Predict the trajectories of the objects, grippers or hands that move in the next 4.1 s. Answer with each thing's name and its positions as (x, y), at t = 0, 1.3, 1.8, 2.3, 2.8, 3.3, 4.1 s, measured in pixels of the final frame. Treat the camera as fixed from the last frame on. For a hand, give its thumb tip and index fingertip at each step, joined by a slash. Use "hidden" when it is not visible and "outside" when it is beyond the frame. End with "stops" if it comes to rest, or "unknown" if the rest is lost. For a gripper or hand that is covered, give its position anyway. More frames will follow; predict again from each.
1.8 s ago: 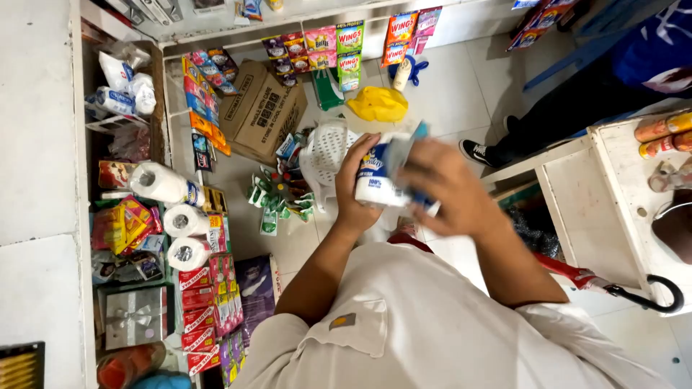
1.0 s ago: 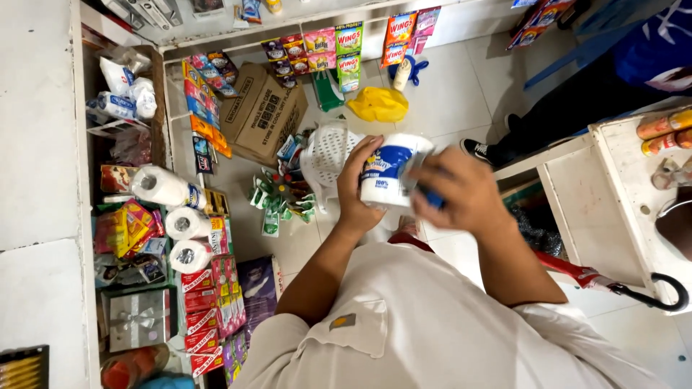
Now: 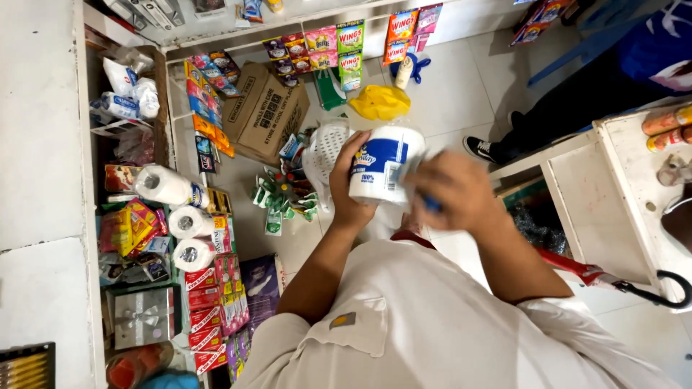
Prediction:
wrapped toilet paper roll with blue label: (385, 165) (411, 183) (399, 188) (451, 171) (470, 174) (434, 185) (420, 183)
blue and grey cleaning cloth: (419, 192) (425, 223) (425, 197) (469, 203) (498, 198) (467, 203) (455, 210)
left hand: (397, 175)/(368, 135) (416, 200)/(400, 147) (403, 200)/(392, 148) (450, 191)/(437, 137) (474, 197)/(456, 142) (439, 205)/(423, 155) (424, 203)/(409, 153)
right hand: (409, 195)/(407, 177) (429, 253)/(437, 249) (427, 229)/(423, 212) (470, 236)/(459, 219) (497, 223)/(495, 206) (459, 220)/(464, 205) (445, 223)/(439, 207)

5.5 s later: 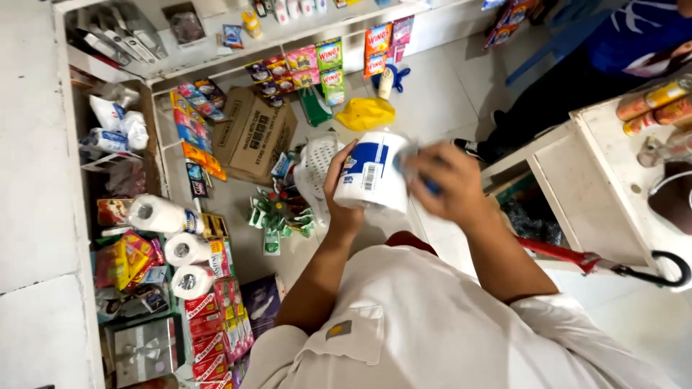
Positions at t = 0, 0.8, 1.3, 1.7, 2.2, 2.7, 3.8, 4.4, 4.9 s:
wrapped toilet paper roll with blue label: (375, 173) (366, 167) (367, 156) (392, 164) (385, 182) (392, 189) (382, 193) (362, 211) (356, 218)
blue and grey cleaning cloth: (417, 174) (391, 188) (414, 157) (436, 158) (429, 186) (425, 204) (426, 199) (401, 208) (395, 213)
left hand: (375, 186)/(354, 143) (360, 197)/(341, 139) (383, 188)/(349, 134) (391, 206)/(347, 127) (395, 230)/(366, 140) (398, 237)/(373, 146) (397, 233)/(362, 152) (378, 255)/(343, 170) (371, 265)/(341, 176)
right hand: (411, 178)/(405, 166) (399, 208)/(390, 192) (379, 203)/(404, 117) (413, 204)/(419, 122) (413, 214)/(405, 176) (414, 221)/(401, 201) (410, 224)/(399, 196) (385, 234)/(379, 186) (381, 237)/(374, 193)

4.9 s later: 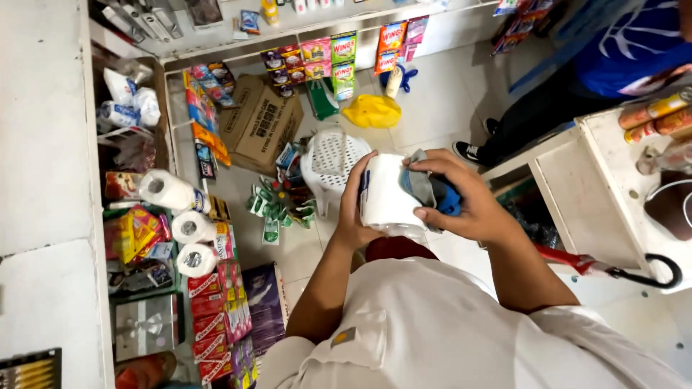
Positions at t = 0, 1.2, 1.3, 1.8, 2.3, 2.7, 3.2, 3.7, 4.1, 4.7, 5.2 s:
wrapped toilet paper roll with blue label: (389, 193) (419, 172) (417, 173) (413, 163) (428, 170) (420, 168) (424, 167) (423, 168) (418, 162) (406, 159) (414, 168)
blue and grey cleaning cloth: (431, 189) (460, 189) (457, 189) (455, 160) (461, 164) (465, 158) (452, 199) (466, 162) (452, 177) (449, 152) (448, 164)
left hand: (400, 240)/(374, 153) (422, 212)/(405, 138) (422, 211)/(403, 138) (419, 198)/(400, 124) (439, 209)/(428, 134) (430, 203)/(416, 134) (435, 206)/(420, 139) (434, 204)/(416, 138) (430, 202)/(413, 134) (424, 195)/(393, 125) (415, 208)/(404, 131)
right hand: (415, 211)/(411, 168) (447, 210)/(441, 186) (446, 209)/(440, 186) (426, 206)/(437, 131) (432, 210)/(441, 144) (448, 165)/(447, 147) (438, 210)/(433, 195) (454, 168)/(453, 152) (440, 186)/(439, 170) (419, 203)/(432, 122) (436, 210)/(429, 151)

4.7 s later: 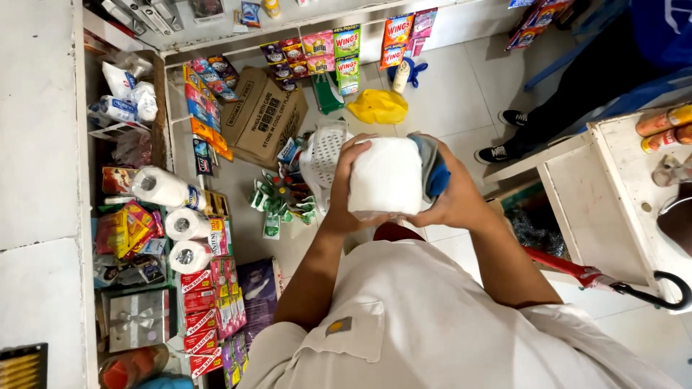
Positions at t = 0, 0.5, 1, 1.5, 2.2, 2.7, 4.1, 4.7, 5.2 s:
wrapped toilet paper roll with blue label: (386, 177) (394, 188) (392, 187) (389, 185) (392, 182) (375, 189) (385, 181) (379, 182) (372, 178)
blue and grey cleaning cloth: (432, 171) (428, 186) (422, 219) (427, 185) (454, 221) (404, 185) (426, 180) (424, 193) (430, 157)
left hand: (403, 217)/(372, 142) (397, 227)/(387, 146) (397, 229)/(383, 145) (395, 224)/(379, 146) (400, 218)/(387, 144) (384, 235)/(362, 146) (396, 219)/(374, 144) (383, 229)/(365, 144) (377, 226)/(350, 139)
right hand: (400, 223)/(416, 138) (414, 236)/(409, 171) (413, 245)/(408, 219) (408, 201)/(409, 180) (429, 232)/(434, 188) (379, 232)/(376, 163) (405, 174)/(410, 165) (400, 191)/(405, 183) (407, 156)/(413, 154)

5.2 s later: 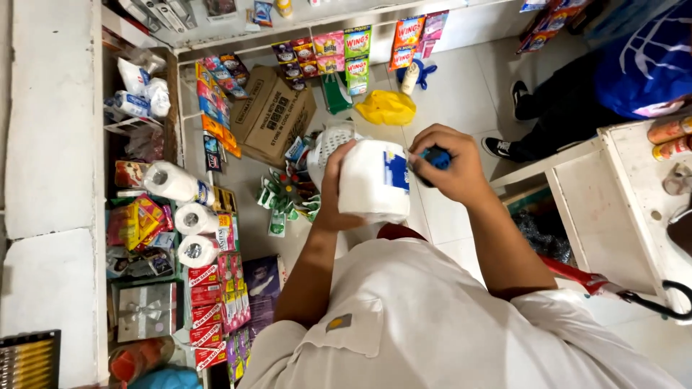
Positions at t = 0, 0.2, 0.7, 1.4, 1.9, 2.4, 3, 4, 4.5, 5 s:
wrapped toilet paper roll with blue label: (374, 182) (366, 169) (375, 183) (395, 174) (400, 160) (393, 192) (402, 217) (346, 226) (157, 321) outside
blue and grey cleaning cloth: (432, 161) (418, 182) (421, 193) (432, 168) (434, 189) (422, 161) (419, 96) (356, 172) (186, 238) outside
left hand: (378, 230)/(352, 142) (376, 213)/(336, 133) (371, 227)/(349, 140) (400, 212)/(375, 137) (411, 200)/(369, 131) (414, 209)/(343, 174) (409, 224)/(334, 210) (392, 235)/(283, 229) (217, 275)/(101, 361) outside
right hand: (409, 160)/(416, 158) (410, 219)/(398, 146) (397, 221)/(393, 154) (409, 166)/(414, 158) (415, 191)/(412, 185) (412, 177)/(398, 160) (424, 53)/(409, 64) (358, 181)/(293, 189) (213, 286)/(119, 262) outside

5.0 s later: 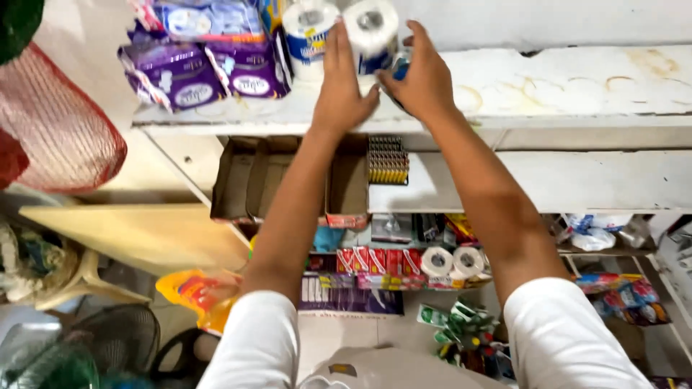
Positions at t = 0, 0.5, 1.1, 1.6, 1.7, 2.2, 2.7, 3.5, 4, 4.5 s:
wrapped toilet paper roll with blue label: (371, 38) (357, 36) (360, 45) (360, 45) (360, 45) hidden hidden hidden hidden hidden
blue and grey cleaning cloth: (399, 68) (391, 77) (389, 87) (398, 91) (407, 98) (449, 313) outside outside (469, 349) (471, 278)
left hand: (374, 86)/(342, 24) (366, 94)/(357, 78) (367, 102)/(352, 84) (371, 104)/(359, 95) (363, 103)/(357, 99) (432, 310)/(439, 304) outside (502, 357)/(520, 348) (456, 293)/(465, 284) (469, 230)/(482, 209)
right hand: (380, 75)/(413, 22) (380, 86)/(379, 70) (376, 96)/(380, 82) (386, 105)/(386, 80) (392, 87)/(399, 84) (436, 328)/(447, 297) outside outside (468, 359)/(466, 334) (471, 290)/(470, 274)

